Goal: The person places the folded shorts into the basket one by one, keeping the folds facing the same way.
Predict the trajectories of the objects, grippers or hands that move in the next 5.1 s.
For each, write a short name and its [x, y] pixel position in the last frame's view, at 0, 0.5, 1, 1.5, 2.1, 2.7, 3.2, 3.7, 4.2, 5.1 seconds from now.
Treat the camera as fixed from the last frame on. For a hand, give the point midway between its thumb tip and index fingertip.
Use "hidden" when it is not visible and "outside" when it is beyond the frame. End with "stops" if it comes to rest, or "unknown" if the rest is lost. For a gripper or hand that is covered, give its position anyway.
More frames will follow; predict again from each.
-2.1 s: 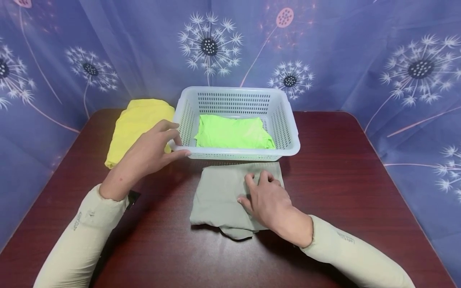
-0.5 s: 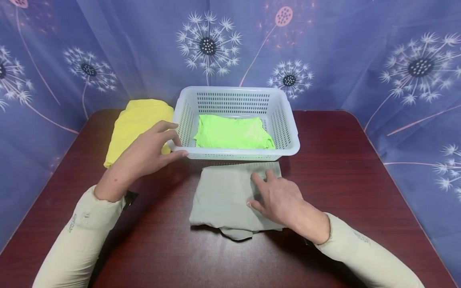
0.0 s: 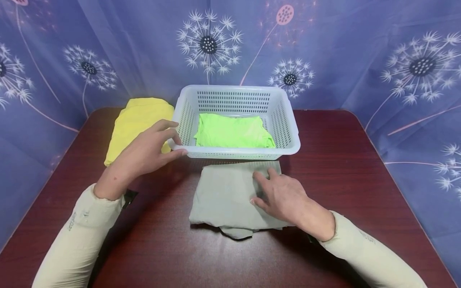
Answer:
left hand: [182, 150] [183, 147] [181, 145] [184, 147] [185, 155] [185, 165] [189, 173] [193, 174] [194, 174] [198, 175]
right hand: [257, 191] [260, 191] [263, 192] [266, 189] [271, 186] [276, 185] stops

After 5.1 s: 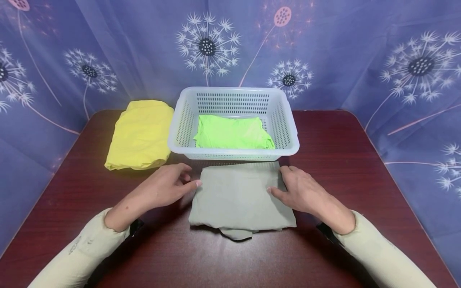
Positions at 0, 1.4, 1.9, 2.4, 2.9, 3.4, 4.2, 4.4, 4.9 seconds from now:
left hand: [198, 177] [204, 179] [207, 179] [206, 179] [206, 179] [207, 182] [208, 182] [207, 185] [209, 190]
right hand: [278, 184] [277, 176] [276, 177] [273, 178] [271, 177] [269, 177] [271, 177] [271, 184] [271, 189]

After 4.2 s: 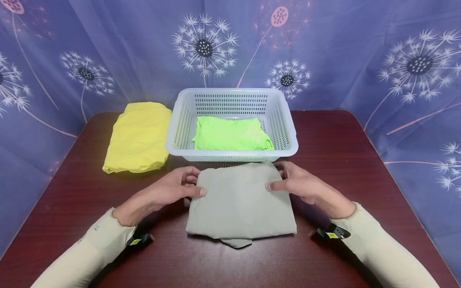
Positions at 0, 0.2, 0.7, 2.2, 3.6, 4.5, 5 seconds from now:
right hand: [270, 178] [270, 185] stops

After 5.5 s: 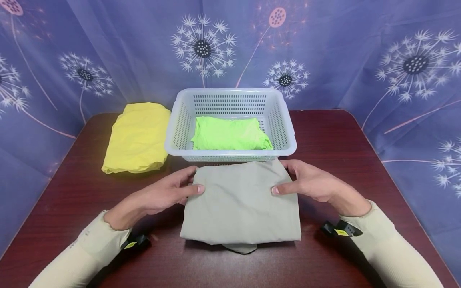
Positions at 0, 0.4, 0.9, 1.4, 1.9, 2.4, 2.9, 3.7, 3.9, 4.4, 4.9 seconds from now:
folded gray-green shorts: [239, 201] [239, 200] [239, 199] [240, 198] [239, 197] [238, 195] [236, 191] [236, 185] [237, 183] [236, 178] [236, 173]
left hand: [208, 184] [209, 181] [209, 179] [210, 175] [209, 174] [208, 172] [207, 166] [210, 162] [210, 160] [209, 154] [208, 149]
right hand: [271, 187] [272, 186] [272, 185] [272, 183] [272, 181] [272, 179] [271, 174] [272, 169] [272, 166] [272, 163] [273, 158]

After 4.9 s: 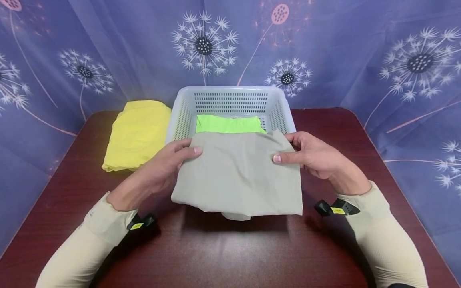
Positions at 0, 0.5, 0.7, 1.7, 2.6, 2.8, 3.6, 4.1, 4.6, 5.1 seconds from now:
folded gray-green shorts: [237, 172] [237, 167] [237, 165] [238, 154] [237, 144] [237, 142] [238, 135] [238, 132] [238, 129] [238, 126]
left hand: [209, 148] [208, 142] [208, 140] [207, 132] [205, 128] [205, 127] [207, 121] [206, 119] [207, 114] [208, 111]
right hand: [275, 157] [274, 152] [274, 150] [275, 140] [274, 129] [274, 128] [274, 120] [274, 116] [272, 111] [272, 108]

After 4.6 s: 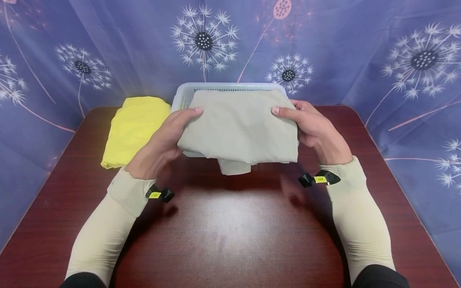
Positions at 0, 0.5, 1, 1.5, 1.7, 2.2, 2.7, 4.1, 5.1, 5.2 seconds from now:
folded gray-green shorts: [238, 126] [239, 123] [238, 121] [239, 120] [239, 119] [238, 117] [237, 117] [235, 116] [234, 119] [234, 120]
left hand: [207, 111] [208, 108] [209, 106] [211, 103] [211, 102] [210, 101] [208, 102] [208, 107] [210, 112] [210, 113]
right hand: [273, 109] [274, 105] [273, 102] [273, 101] [272, 100] [271, 99] [269, 100] [267, 105] stops

